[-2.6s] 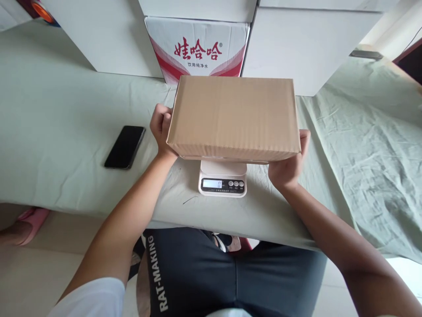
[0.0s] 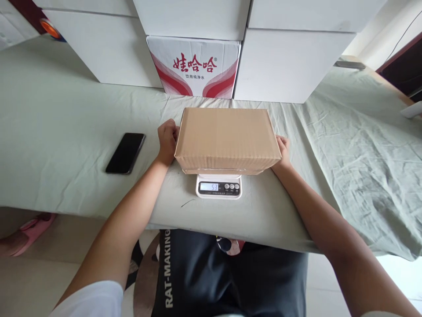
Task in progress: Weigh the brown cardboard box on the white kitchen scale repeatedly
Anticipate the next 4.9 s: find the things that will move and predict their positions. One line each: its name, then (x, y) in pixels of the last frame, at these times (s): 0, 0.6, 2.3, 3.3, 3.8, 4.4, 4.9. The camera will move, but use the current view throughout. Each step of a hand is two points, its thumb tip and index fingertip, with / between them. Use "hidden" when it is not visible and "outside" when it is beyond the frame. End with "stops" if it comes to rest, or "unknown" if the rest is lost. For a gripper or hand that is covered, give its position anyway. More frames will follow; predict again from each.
brown cardboard box: (228, 141) (228, 141) (228, 141) (228, 141) (226, 142) (224, 101) (223, 113)
left hand: (175, 122)/(168, 135) (177, 120)/(170, 136) (181, 125)/(173, 136) (183, 126)/(177, 137) (182, 126)/(175, 138) (169, 114)/(184, 115) (183, 118)/(190, 122)

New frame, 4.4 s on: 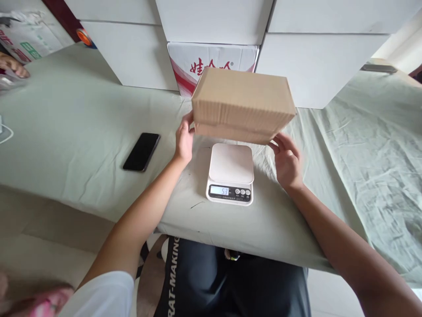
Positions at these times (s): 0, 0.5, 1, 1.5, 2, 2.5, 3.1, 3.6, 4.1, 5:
brown cardboard box: (242, 106) (238, 117) (239, 118) (245, 111) (243, 140) (244, 142) (243, 117) stops
left hand: (186, 116)/(199, 118) (197, 121)/(203, 124) (200, 122)/(212, 120) (173, 121)/(189, 126) (183, 132)/(187, 139) (189, 150)/(203, 144) (195, 117)/(211, 117) unknown
right hand: (285, 148)/(272, 134) (261, 147)/(261, 127) (265, 143)/(261, 125) (286, 154)/(282, 143) (289, 155)/(285, 160) (287, 155)/(279, 146) (290, 128)/(273, 116) (281, 127)/(265, 122) stops

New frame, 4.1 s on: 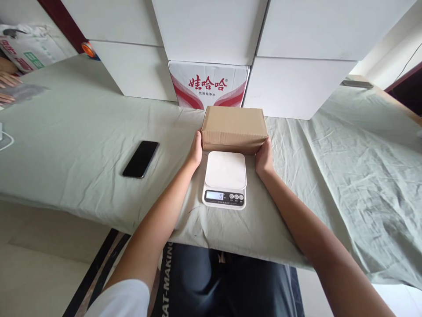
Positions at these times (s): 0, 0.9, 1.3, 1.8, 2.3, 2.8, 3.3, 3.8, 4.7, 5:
brown cardboard box: (234, 129) (236, 129) (238, 130) (239, 130) (238, 130) (238, 130) (238, 130) (237, 126) (231, 154) (232, 154)
left hand: (195, 130)/(209, 129) (197, 127)/(211, 126) (196, 128)/(211, 126) (195, 128)/(210, 125) (195, 127)/(211, 126) (196, 126)/(211, 125) (196, 127)/(211, 125) (196, 124)/(211, 123) (181, 170)/(192, 156) (182, 171)/(193, 156)
right hand: (270, 137)/(257, 131) (270, 137)/(259, 131) (270, 138)/(259, 130) (271, 138)/(260, 130) (270, 137)/(259, 131) (271, 137)/(260, 130) (271, 138)/(260, 130) (271, 136)/(261, 129) (275, 172)/(262, 157) (275, 172)/(263, 157)

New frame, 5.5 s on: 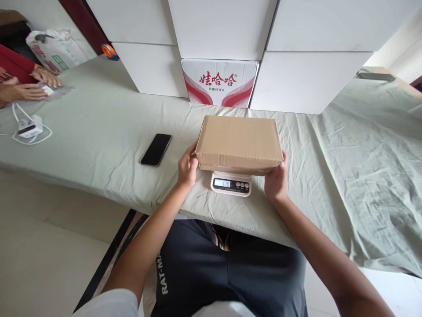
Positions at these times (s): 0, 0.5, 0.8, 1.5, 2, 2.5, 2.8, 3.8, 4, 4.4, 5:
brown cardboard box: (239, 144) (238, 145) (238, 145) (238, 145) (238, 145) (238, 145) (238, 145) (237, 144) (237, 144) (236, 138) (236, 132)
left hand: (192, 159)/(198, 143) (171, 147)/(180, 134) (169, 146)/(182, 134) (172, 145)/(185, 135) (174, 145)/(187, 137) (177, 145)/(190, 139) (181, 146)/(193, 143) (188, 150)/(197, 151) (189, 150)/(197, 153) (188, 151)/(198, 148) (189, 150)/(201, 148)
right hand: (284, 159)/(274, 148) (294, 150)/(295, 150) (289, 151)/(293, 151) (285, 153)/(289, 153) (282, 153)/(284, 154) (278, 156)/(280, 156) (275, 157)/(278, 157) (271, 153)/(270, 157) (271, 153)/(269, 156) (272, 155)/(267, 155) unknown

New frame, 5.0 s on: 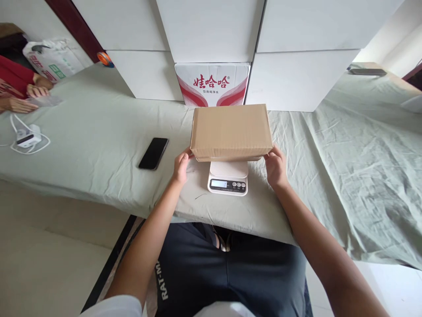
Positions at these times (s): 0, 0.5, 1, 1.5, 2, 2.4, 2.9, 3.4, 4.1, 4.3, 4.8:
brown cardboard box: (231, 133) (246, 114) (237, 120) stops
left hand: (185, 153)/(197, 150) (189, 134)/(203, 137) (198, 124)/(210, 127) (197, 125)/(210, 129) (197, 124)/(210, 128) (196, 124)/(209, 128) (196, 124)/(209, 128) (195, 124)/(209, 129) (197, 124)/(210, 127) stops

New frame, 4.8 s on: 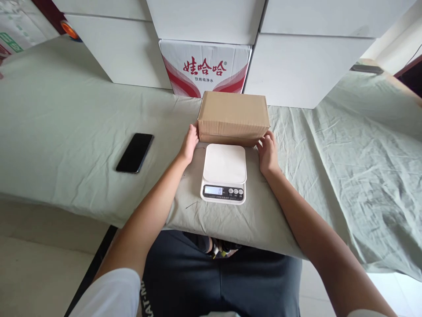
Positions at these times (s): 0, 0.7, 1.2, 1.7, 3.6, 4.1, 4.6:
brown cardboard box: (233, 118) (239, 109) (240, 145) stops
left hand: (190, 119)/(204, 120) (184, 117)/(198, 118) (183, 125)/(183, 143) (177, 121)/(177, 143) (174, 115)/(171, 138) (187, 127)/(179, 143) (194, 131)/(187, 146)
right hand: (267, 135)/(259, 132) (278, 132)/(271, 132) (283, 160)/(275, 163) (287, 154)/(288, 160) unknown

